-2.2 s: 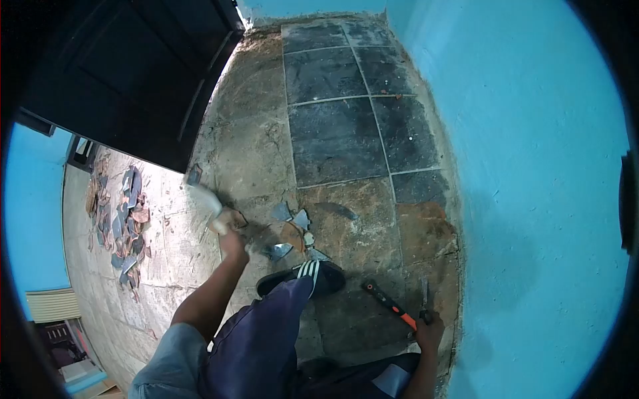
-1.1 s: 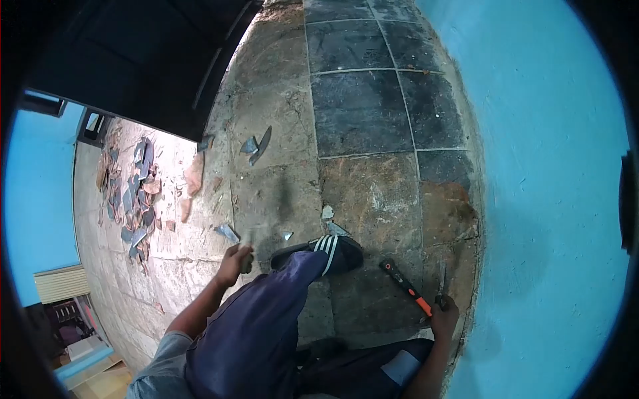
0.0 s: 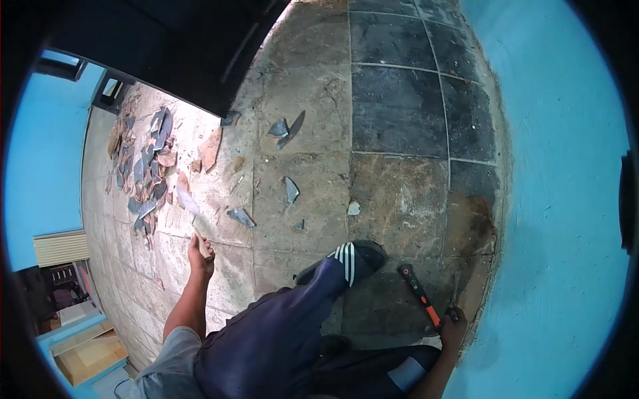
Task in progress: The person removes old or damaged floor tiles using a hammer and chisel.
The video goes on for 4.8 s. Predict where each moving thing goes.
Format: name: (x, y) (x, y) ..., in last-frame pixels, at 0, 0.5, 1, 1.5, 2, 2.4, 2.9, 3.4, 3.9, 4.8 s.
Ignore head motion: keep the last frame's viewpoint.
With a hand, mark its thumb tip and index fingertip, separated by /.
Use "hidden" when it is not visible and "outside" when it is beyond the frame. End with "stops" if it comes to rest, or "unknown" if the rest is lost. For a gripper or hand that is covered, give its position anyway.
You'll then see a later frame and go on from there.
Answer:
pointed trowel with wooden handle: (196, 219) (274, 241) (191, 214) (290, 158) (176, 229) (226, 159) (208, 155) (189, 200) (167, 241) hidden
chisel with black hand guard: (454, 301) (454, 302) (454, 304) (454, 303) (454, 306) (453, 305) (452, 305) (452, 307) (450, 303) (454, 315)
large terracotta tile shard: (210, 150) (210, 150) (210, 150) (210, 150) (210, 150) (210, 150) (199, 149) (172, 180) (172, 180) hidden
small dark tile shard: (231, 119) (231, 119) (231, 119) (231, 119) (231, 119) (231, 119) (217, 125) (173, 130) (173, 130) hidden
left hand: (195, 235)/(204, 237) (252, 252)/(259, 258) (189, 227)/(198, 230) (271, 172)/(278, 178) (176, 233)/(186, 236) (229, 163)/(231, 175) (207, 167)/(206, 178) (189, 205)/(193, 214) (168, 248)/(179, 258) (402, 226)/(419, 205)

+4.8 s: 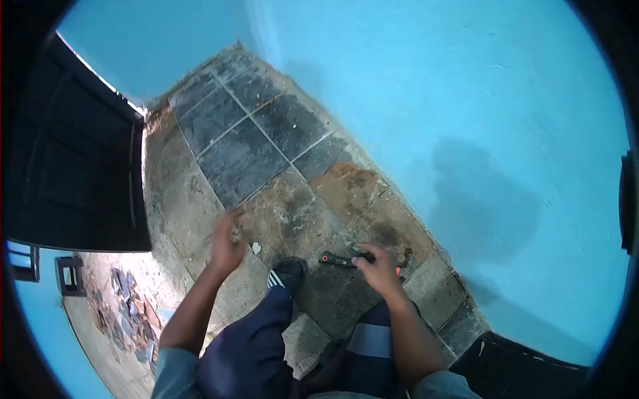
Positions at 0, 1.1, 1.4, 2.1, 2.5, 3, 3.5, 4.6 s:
claw hammer with orange and black handle: (351, 262) (379, 280) (397, 296) (371, 287) (369, 291) (362, 292) (357, 293) (354, 294)
chisel with black hand guard: (363, 254) (361, 219) (376, 211) (358, 199) (352, 232) (366, 207) (364, 212) (368, 201)
left hand: (245, 231)/(240, 212) (357, 215)/(368, 217) (374, 207)/(388, 208) (352, 214)/(369, 203) (344, 235)/(362, 229) (362, 217)/(377, 210) (358, 216)/(371, 206) (369, 193)/(371, 200)
right hand: (355, 260)/(359, 248) (367, 266)/(367, 273) (386, 291)/(384, 299) (361, 277)/(372, 277) (365, 287)/(370, 285) (360, 287)/(366, 286) (352, 287)/(359, 286) (352, 285)/(352, 288)

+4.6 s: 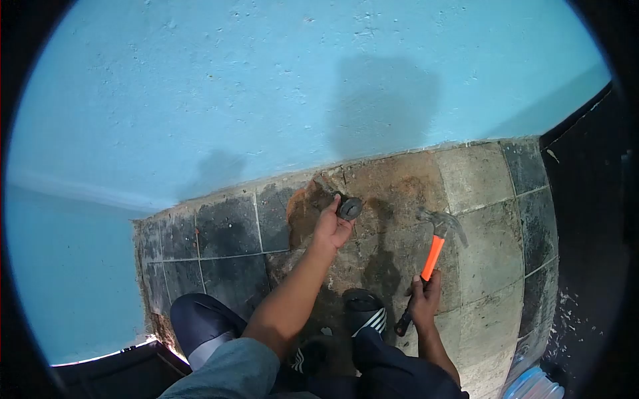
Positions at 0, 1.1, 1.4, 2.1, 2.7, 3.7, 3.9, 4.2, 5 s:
claw hammer with orange and black handle: (428, 269) (385, 268) (396, 278) (399, 242) (389, 267) (394, 259) (467, 261) (382, 257) (450, 260)
right hand: (417, 275)/(422, 276) (380, 275)/(386, 275) (389, 282)/(392, 285) (389, 250)/(394, 251) (382, 271)/(384, 274) (387, 264)/(388, 267) (447, 263)/(442, 262) (375, 262)/(379, 263) (439, 265)/(429, 265)

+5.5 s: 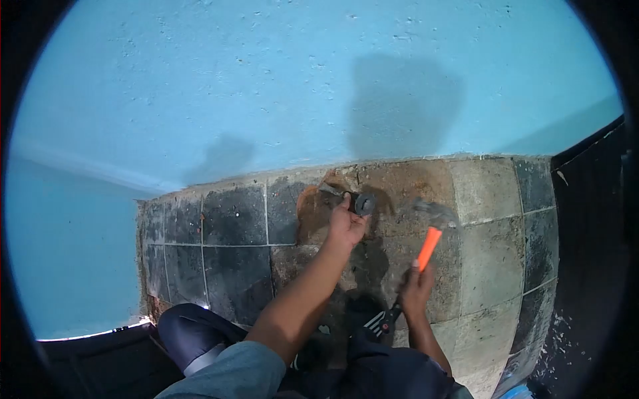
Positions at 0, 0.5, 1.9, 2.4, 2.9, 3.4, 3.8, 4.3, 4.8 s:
claw hammer with orange and black handle: (424, 257) (394, 257) (410, 247) (404, 226) (423, 218) (394, 237) (454, 227) (406, 242) (453, 226)
chisel with black hand guard: (348, 198) (350, 196) (329, 207) (334, 213) (329, 207) (336, 211) (328, 201) (334, 211) (333, 202)
left hand: (344, 195)/(351, 194) (346, 192)/(353, 192) (325, 206)/(337, 202) (328, 215)/(337, 207) (325, 201)/(333, 203) (333, 203)/(340, 203) (322, 193)/(329, 191) (330, 202)/(338, 200) (326, 196)/(333, 195)
right hand: (415, 263)/(409, 267) (386, 261)/(386, 265) (402, 252)/(401, 257) (396, 231)/(396, 237) (416, 225)/(412, 230) (388, 243)/(387, 252) (443, 227)/(433, 238) (398, 245)/(395, 255) (445, 228)/(435, 239)

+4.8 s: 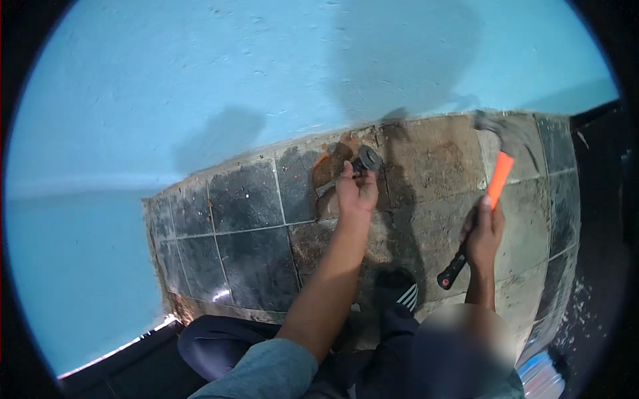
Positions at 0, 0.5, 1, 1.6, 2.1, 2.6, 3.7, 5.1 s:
claw hammer with orange and black handle: (493, 195) (486, 175) (427, 197) (469, 218) (466, 236) (509, 238) (443, 231) (417, 213)
chisel with black hand guard: (351, 170) (353, 166) (359, 174) (361, 205) (358, 196) (359, 195) (353, 186) (350, 173)
left hand: (344, 164)/(351, 162) (342, 162)/(351, 159) (350, 168)/(358, 168) (364, 199)/(371, 201) (354, 189)/(362, 189) (358, 185)/(364, 188) (349, 178)/(359, 178) (344, 165)/(351, 167)
right hand: (485, 196)/(475, 209) (479, 178)/(469, 188) (423, 203)/(422, 210) (465, 221)/(458, 233) (454, 239)/(447, 249) (498, 239)/(485, 245) (436, 235)/(431, 245) (410, 219)/(408, 233)

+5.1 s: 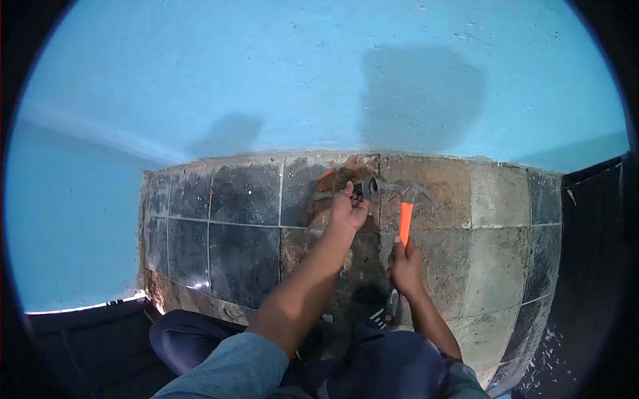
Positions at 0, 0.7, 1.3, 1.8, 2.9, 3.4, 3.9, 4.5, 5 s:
claw hammer with orange and black handle: (404, 234) (444, 227) (447, 226) (458, 225) (455, 228) (442, 238) (437, 233) (409, 266) (390, 267)
chisel with black hand guard: (350, 191) (378, 240) (318, 229) (371, 190) (368, 199) (359, 230) (350, 222) (352, 226) (352, 230)
left hand: (347, 183)/(352, 186) (388, 241)/(385, 244) (324, 225)/(327, 225) (365, 205)/(369, 187) (372, 215)/(355, 201) (364, 241)/(368, 229) (360, 231)/(364, 215) (363, 237)/(371, 220) (362, 238)/(367, 229)
right hand: (397, 238)/(393, 251) (439, 227)/(434, 234) (440, 223)/(438, 230) (451, 223)/(449, 230) (451, 225)/(448, 230) (437, 238)/(436, 236) (428, 235)/(428, 238) (402, 264)/(399, 269) (385, 264)/(388, 271)

